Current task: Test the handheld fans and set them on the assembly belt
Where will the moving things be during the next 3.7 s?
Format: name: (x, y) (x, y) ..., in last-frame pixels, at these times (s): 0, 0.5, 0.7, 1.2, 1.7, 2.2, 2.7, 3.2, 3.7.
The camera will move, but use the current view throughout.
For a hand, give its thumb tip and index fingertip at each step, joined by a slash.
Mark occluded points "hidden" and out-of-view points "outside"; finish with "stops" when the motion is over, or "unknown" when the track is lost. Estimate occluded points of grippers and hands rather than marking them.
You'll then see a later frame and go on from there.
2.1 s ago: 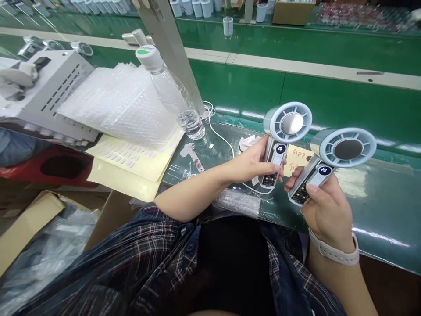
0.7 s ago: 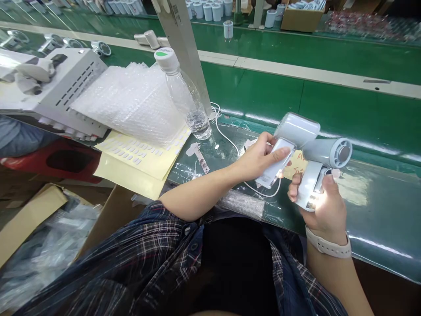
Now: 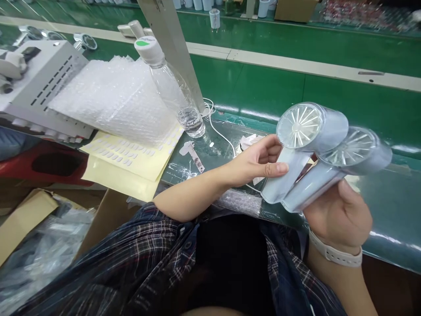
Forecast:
light blue handheld fan: (299, 149) (287, 147) (288, 147) (277, 137) (277, 139) (284, 143) (302, 159) (297, 157) (297, 188)
light blue handheld fan: (339, 167) (333, 174) (337, 175) (367, 223) (352, 184) (350, 179) (343, 180) (339, 178) (373, 228)
left hand: (293, 171)/(292, 151) (293, 151)/(288, 160) (291, 149)/(289, 156) (273, 143)/(278, 138) (271, 144)/(277, 139) (283, 152)/(284, 142) (300, 173)/(277, 157) (303, 171)/(297, 159) (289, 182)/(308, 174)
right hand: (344, 175)/(319, 165) (341, 169)/(316, 172) (349, 169)/(320, 170) (295, 183)/(307, 182) (312, 181)/(313, 174) (368, 182)/(319, 179) (350, 176)/(320, 169) (340, 179)/(327, 166) (300, 207)/(334, 180)

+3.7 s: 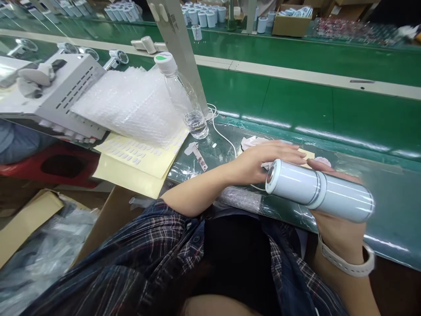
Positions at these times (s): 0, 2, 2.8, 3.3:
light blue handheld fan: (293, 182) (293, 157) (304, 176) (318, 178)
light blue handheld fan: (345, 198) (313, 163) (349, 182) (349, 182)
bubble wrap bag: hidden hidden (173, 121) (239, 148)
left hand: (286, 177)/(302, 169) (271, 170)/(267, 131) (194, 102)/(171, 106) (266, 176)/(276, 170)
right hand: (296, 199)/(325, 173) (291, 178)/(318, 147) (307, 190)/(297, 196) (330, 202)/(294, 186)

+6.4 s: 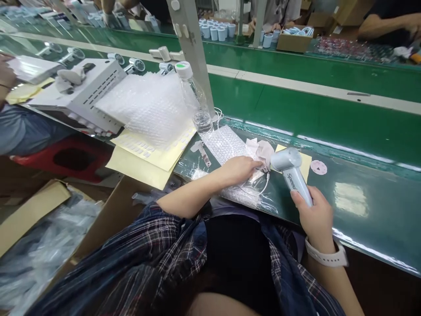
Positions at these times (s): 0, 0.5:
light blue handheld fan: (292, 173) (259, 169)
bubble wrap bag: (227, 147) (218, 145)
left hand: (252, 169)/(261, 166) (246, 152)/(252, 140)
right hand: (289, 188)/(292, 191) (265, 183)/(268, 177)

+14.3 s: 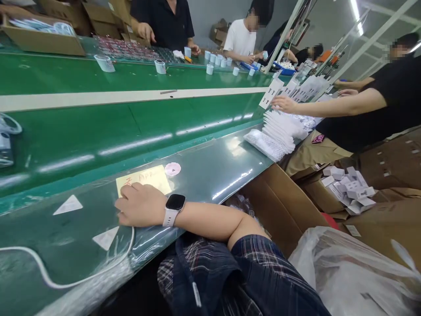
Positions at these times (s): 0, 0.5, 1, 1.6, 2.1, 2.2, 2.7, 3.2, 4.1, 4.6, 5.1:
light blue handheld fan: hidden hidden outside outside outside outside outside outside outside (43, 205) (54, 209)
light blue handheld fan: hidden hidden outside outside outside (9, 106) outside outside outside (132, 208) (159, 179)
white charging cable: (53, 284) (53, 284) (93, 246) (87, 236) (89, 227) (88, 224) (113, 236) (68, 283) (100, 272) (23, 239) (23, 239)
right hand: (115, 215)/(123, 210) (122, 191)/(134, 198) (135, 197)/(142, 198) (138, 195)/(136, 191) (132, 184)/(138, 185) (132, 185)/(138, 186) (114, 208)/(139, 205) (60, 270)/(93, 266) (94, 239)/(111, 242) (117, 226)/(124, 197) (146, 201)/(150, 187)

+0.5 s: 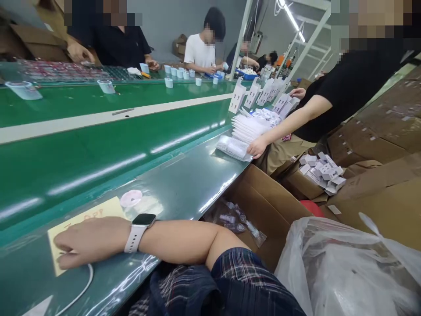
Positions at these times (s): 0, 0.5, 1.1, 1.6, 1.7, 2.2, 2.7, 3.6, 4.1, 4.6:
light blue handheld fan: hidden outside outside outside outside hidden hidden hidden (53, 275) (98, 221)
white charging cable: (79, 294) outside outside outside outside (49, 309) outside outside outside outside
right hand: (54, 248)/(74, 252) (72, 252)/(86, 248) (80, 246)/(76, 243) (67, 235)/(79, 233) (66, 237)/(79, 234) (20, 286)/(75, 263) outside outside (23, 312)/(42, 262) (79, 257)/(90, 234)

